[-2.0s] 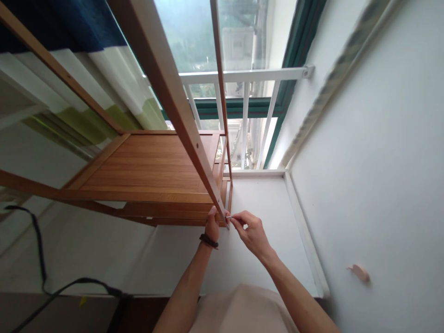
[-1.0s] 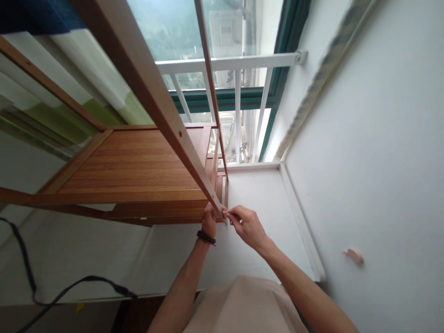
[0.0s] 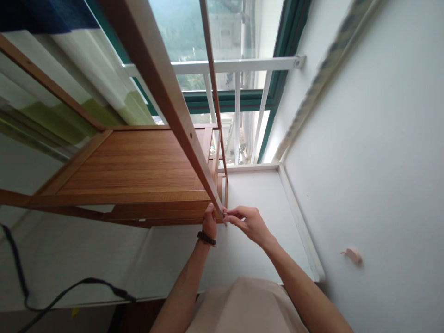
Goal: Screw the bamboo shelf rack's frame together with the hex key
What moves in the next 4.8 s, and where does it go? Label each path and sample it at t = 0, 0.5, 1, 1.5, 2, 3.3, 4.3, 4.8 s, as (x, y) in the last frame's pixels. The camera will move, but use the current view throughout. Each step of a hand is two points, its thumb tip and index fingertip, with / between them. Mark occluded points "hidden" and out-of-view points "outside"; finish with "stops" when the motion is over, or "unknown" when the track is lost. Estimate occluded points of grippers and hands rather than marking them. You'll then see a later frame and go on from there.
right hand: (228, 218)/(226, 218) (232, 210)/(231, 215) (229, 223)/(233, 221) (230, 222)/(226, 219) (231, 212)/(229, 215) (236, 221)/(227, 224) (232, 217)/(225, 209) (233, 221)/(226, 207)

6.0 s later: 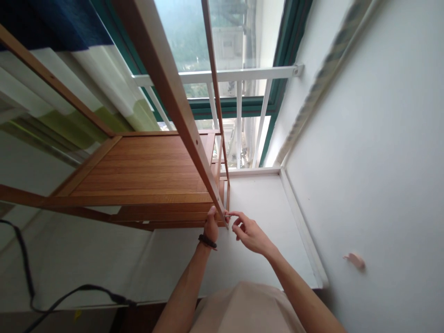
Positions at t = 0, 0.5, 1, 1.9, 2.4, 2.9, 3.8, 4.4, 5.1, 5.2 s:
right hand: (234, 226)/(228, 215) (235, 219)/(227, 220) (233, 215)/(227, 212) (233, 210)/(227, 212) (234, 223)/(227, 229) (233, 217)/(227, 215) (229, 219)/(230, 231) (232, 211)/(232, 202) (234, 227)/(232, 217) (233, 222)/(231, 219)

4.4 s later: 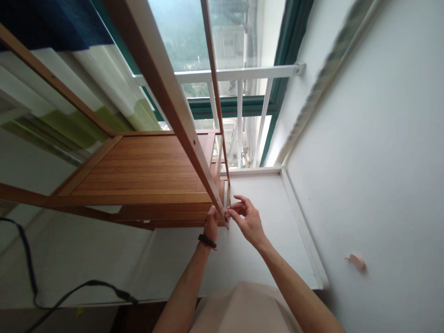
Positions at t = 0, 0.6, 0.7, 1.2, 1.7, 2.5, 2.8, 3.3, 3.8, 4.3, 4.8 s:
small metal hex key: (228, 213) (231, 219) (229, 218) (228, 213) (229, 217) (230, 220) (228, 212) (229, 216) (228, 216) (230, 222) (229, 216)
right hand: (231, 212)/(231, 202) (233, 227)/(232, 217) (233, 222)/(230, 219) (233, 213)/(229, 211) (232, 220)/(229, 222) (233, 227)/(226, 220) (230, 212)/(227, 211) (233, 219)/(230, 219) (237, 209)/(225, 217) (232, 231)/(231, 234) (236, 220)/(228, 218)

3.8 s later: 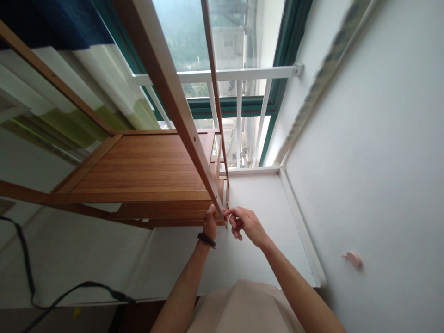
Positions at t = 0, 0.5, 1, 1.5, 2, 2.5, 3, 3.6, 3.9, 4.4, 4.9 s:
right hand: (237, 208)/(225, 215) (232, 230)/(230, 233) (235, 218)/(228, 216) (235, 218)/(227, 212) (235, 218)/(228, 206) (234, 224)/(227, 212) (234, 228)/(225, 220) (235, 233)/(226, 216) (233, 232)/(227, 223) (230, 228)/(227, 210) (230, 232)/(227, 225)

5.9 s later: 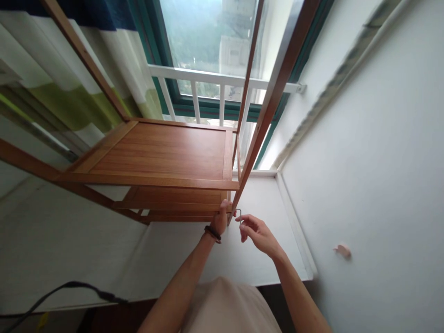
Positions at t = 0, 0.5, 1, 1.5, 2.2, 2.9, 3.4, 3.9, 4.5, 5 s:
small metal hex key: (240, 214) (241, 199) (240, 198) (239, 209) stops
right hand: (243, 224)/(238, 221) (241, 199)/(238, 209) (241, 199)/(239, 202) (243, 211)/(238, 212) (240, 208)/(238, 221) (240, 205)/(239, 220) (242, 209)/(236, 213) (241, 209)/(234, 210) (242, 213)/(238, 221) (244, 213)/(240, 218)

